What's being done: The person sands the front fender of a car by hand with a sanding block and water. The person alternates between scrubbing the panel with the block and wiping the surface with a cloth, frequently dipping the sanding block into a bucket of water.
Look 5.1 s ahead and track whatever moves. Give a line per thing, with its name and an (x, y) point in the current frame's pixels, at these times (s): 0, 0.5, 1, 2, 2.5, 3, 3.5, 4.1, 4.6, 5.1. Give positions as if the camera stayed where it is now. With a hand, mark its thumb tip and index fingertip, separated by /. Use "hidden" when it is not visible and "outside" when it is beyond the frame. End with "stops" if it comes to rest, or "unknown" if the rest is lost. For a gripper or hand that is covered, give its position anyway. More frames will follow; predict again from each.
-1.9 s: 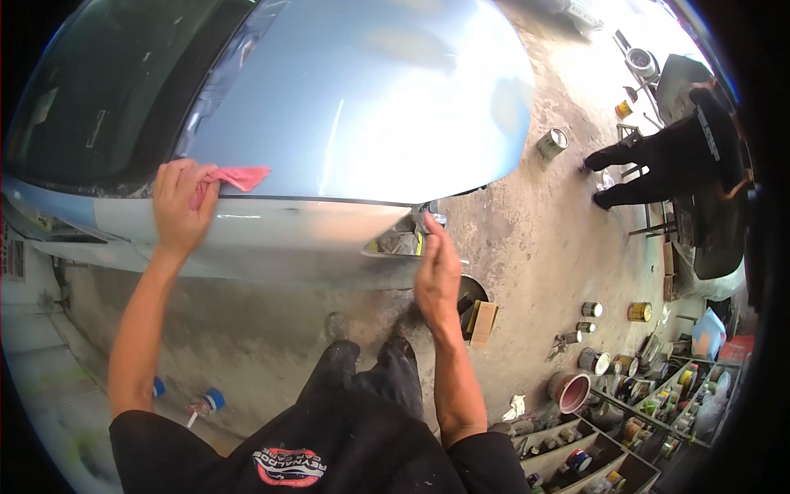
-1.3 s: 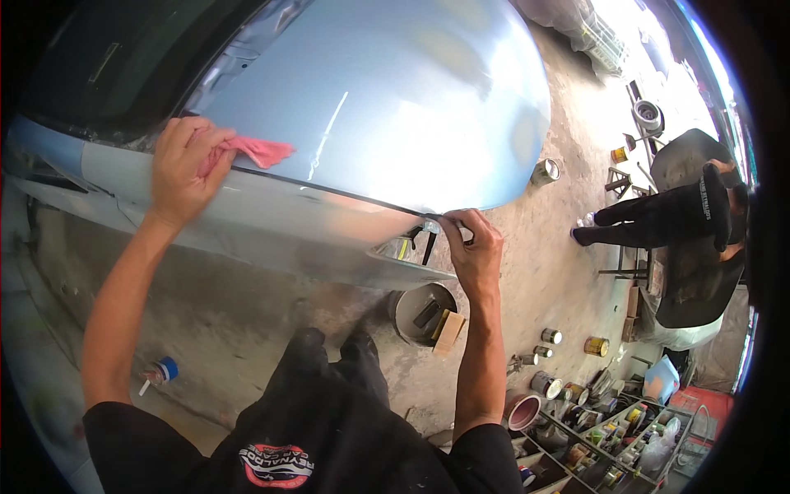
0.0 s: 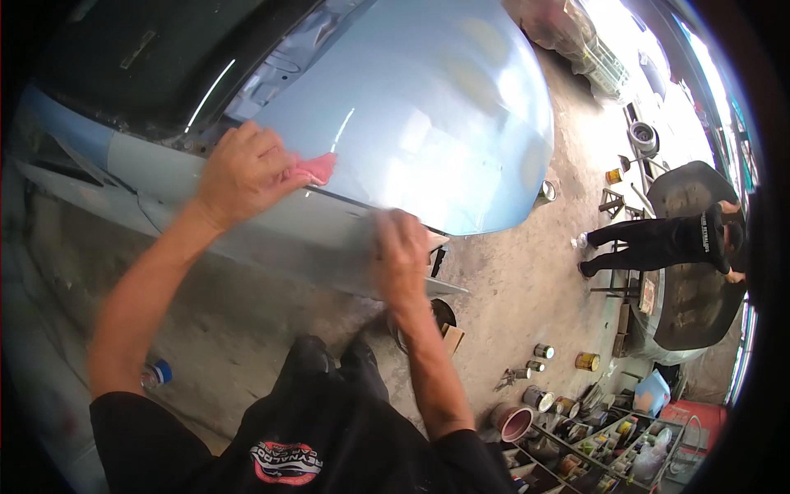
pink cloth: (314, 169) (289, 149) (293, 147) (328, 148) (291, 151) (294, 153) (299, 158) (306, 156) (308, 157) (313, 156)
dark sanding block: (383, 235) hidden hidden (355, 218) (397, 239) (439, 255) (425, 252) (453, 241) (456, 256) (430, 253)
left hand: (300, 177)/(288, 165) (294, 157)/(280, 157) (292, 153)/(274, 152) (318, 159)/(299, 160) (293, 158)/(278, 160) (286, 162)/(276, 160) (289, 167)/(281, 164) (296, 167)/(286, 164) stops
right hand: (398, 234)/(392, 215) (366, 222)/(371, 211) (350, 211)/(355, 201) (373, 221)/(374, 212) (404, 244)/(406, 224) (443, 255)/(448, 243) (421, 269)/(425, 258) (446, 253)/(458, 234) (450, 251)/(453, 237) (439, 256)/(435, 235)

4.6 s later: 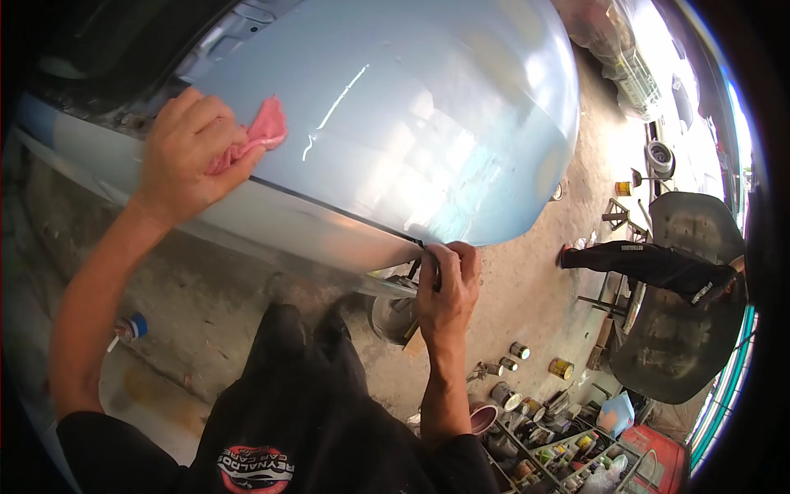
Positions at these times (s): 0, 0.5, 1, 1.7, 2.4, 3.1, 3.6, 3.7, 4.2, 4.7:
pink cloth: (259, 133) (265, 132) (264, 135) (265, 138) (251, 136) (246, 124) (261, 122) (263, 124) (257, 121) (266, 120)
dark sanding block: (434, 266) (405, 258) (421, 264) (413, 252) (414, 252) (409, 239) (399, 229) (306, 196) (413, 236) (398, 239)
left hand: (249, 146)/(231, 144) (251, 147)/(232, 146) (257, 149)/(233, 152) (259, 151)/(238, 156) (251, 145)/(228, 150) (250, 135)/(229, 138) (258, 137)/(233, 140) stops
right hand: (429, 257)/(435, 244) (415, 262)/(413, 237) (412, 262)/(412, 236) (391, 259)/(388, 231) (395, 250)/(397, 239) (397, 239)/(399, 229) (371, 229)/(379, 214) (324, 210)/(334, 195) (406, 244)/(407, 227) (413, 246)/(405, 226)

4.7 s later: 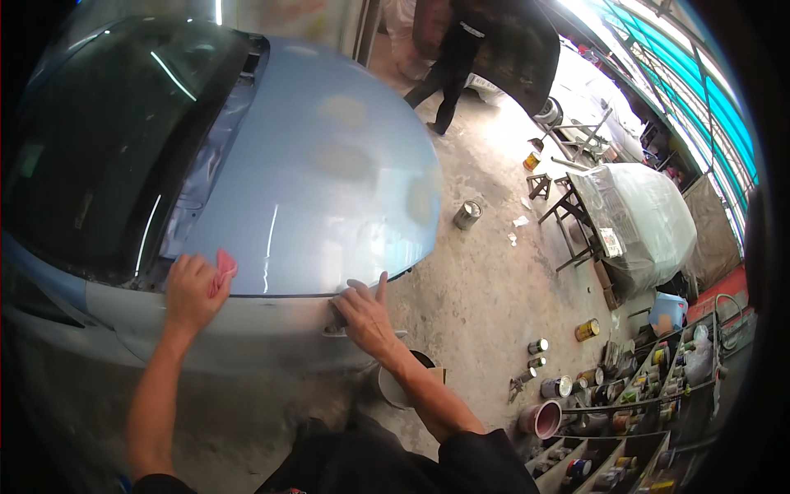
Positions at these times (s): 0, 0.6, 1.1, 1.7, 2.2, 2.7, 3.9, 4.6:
dark sanding block: (342, 309) (354, 301) (285, 303) (379, 304) (368, 310) (304, 308) (326, 321) (335, 312)
right hand: (355, 308)/(340, 298) (351, 310)/(341, 297) (306, 307)/(298, 295) (378, 304)/(370, 295) (369, 310)/(356, 298) (305, 314)/(296, 303) (328, 327)/(318, 308) (344, 320)/(337, 302)

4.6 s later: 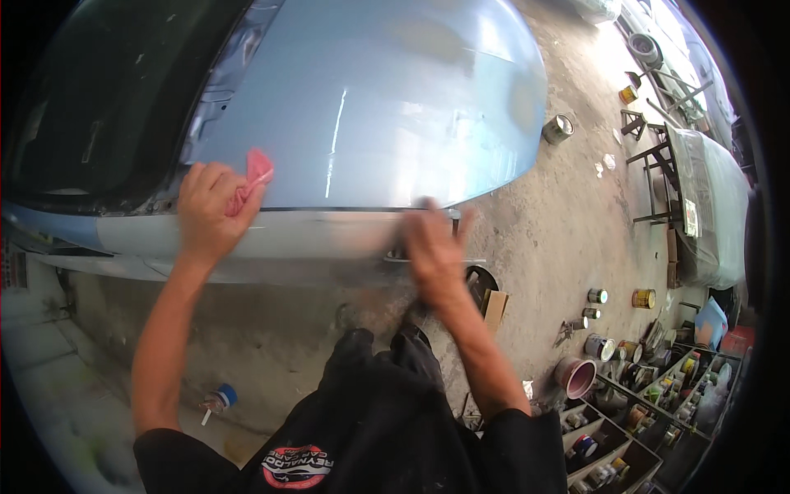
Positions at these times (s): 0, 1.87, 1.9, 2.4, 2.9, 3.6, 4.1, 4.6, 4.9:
pink cloth: (253, 177) (239, 217) (241, 216) (251, 214) (252, 215) (253, 221) (252, 214) stops
dark sanding block: (410, 226) (450, 247) (443, 250) (442, 250) (464, 236) (433, 243) (317, 251) (381, 238) (339, 237)
left hand: (258, 184)/(245, 185) (241, 230)/(231, 214) (242, 230)/(232, 213) (250, 230)/(238, 212) (250, 232)/(238, 213) (255, 230)/(239, 224) (255, 220)/(240, 223) (257, 215)/(242, 219) (260, 213)/(242, 215)
right hand: (419, 238)/(415, 215) (452, 255)/(439, 225) (452, 255)/(438, 226) (449, 253)/(429, 230) (463, 251)/(437, 223) (430, 254)/(405, 227) (354, 263)/(320, 233) (391, 244)/(369, 222) (362, 234)/(339, 217)

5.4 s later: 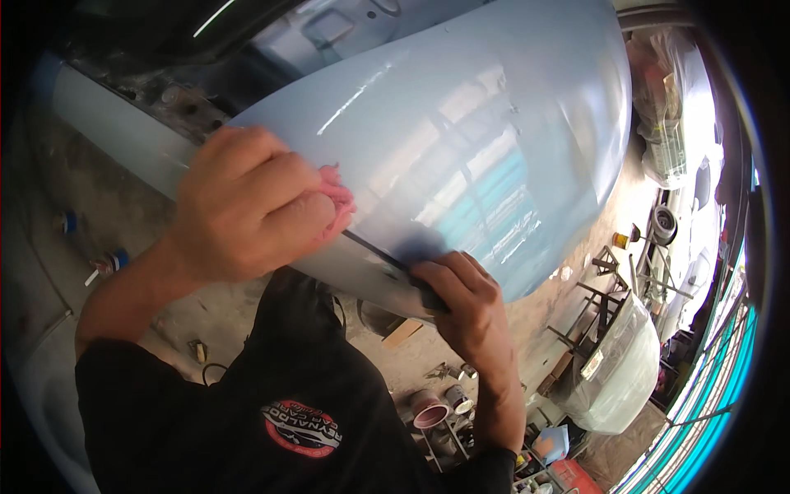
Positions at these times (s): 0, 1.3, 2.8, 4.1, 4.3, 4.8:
pink cloth: (333, 201) (317, 200) (458, 293) (291, 149) (295, 163) (322, 180)
dark sanding block: (430, 290) (467, 322) (477, 339) (432, 302) (462, 308) (450, 306)
left hand: (328, 200)/(301, 214) (311, 199)/(297, 209) (440, 306)/(443, 301) (310, 145)/(292, 142) (321, 156)/(301, 151) (338, 170)/(326, 167)
right hand: (424, 294)/(412, 265) (448, 320)/(450, 298) (478, 349)/(502, 330) (426, 319)/(432, 304) (462, 311)/(470, 307) (450, 296)/(456, 283)

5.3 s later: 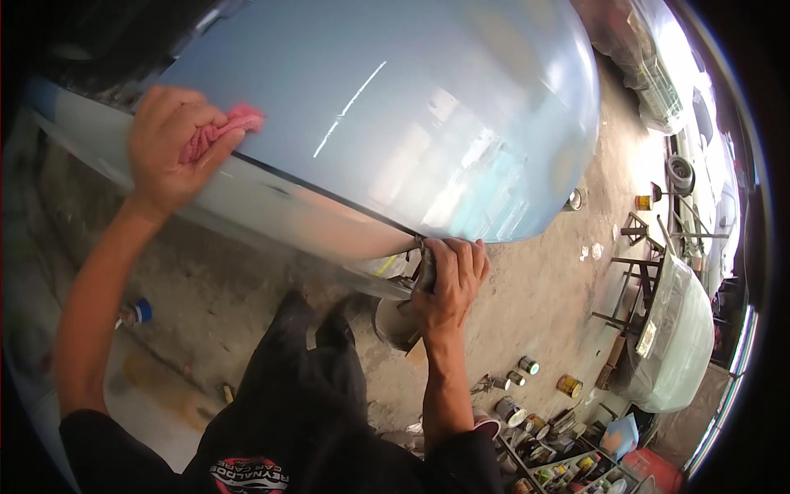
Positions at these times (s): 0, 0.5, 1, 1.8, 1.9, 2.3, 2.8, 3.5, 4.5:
pink cloth: (221, 131) (219, 132) (224, 135) (216, 135) (220, 135) (218, 135) (218, 136) (189, 141) (226, 137)
dark sanding block: (427, 269) (439, 268) (420, 267) (409, 264) (437, 272) (440, 274) (428, 266) (374, 250) (425, 268)
left hand: (233, 126)/(214, 120) (228, 129)/(212, 122) (235, 134)/(216, 125) (228, 134)/(212, 124) (228, 132)/(213, 123) (228, 132)/(213, 124) (224, 134)/(211, 124) (195, 142)/(186, 131) (228, 136)/(215, 126)
right hand: (421, 264)/(421, 231) (441, 259)/(440, 238) (425, 267)/(418, 239) (419, 266)/(411, 235) (433, 269)/(428, 243) (437, 269)/(436, 246) (429, 261)/(427, 235) (390, 262)/(393, 239) (426, 263)/(419, 238)

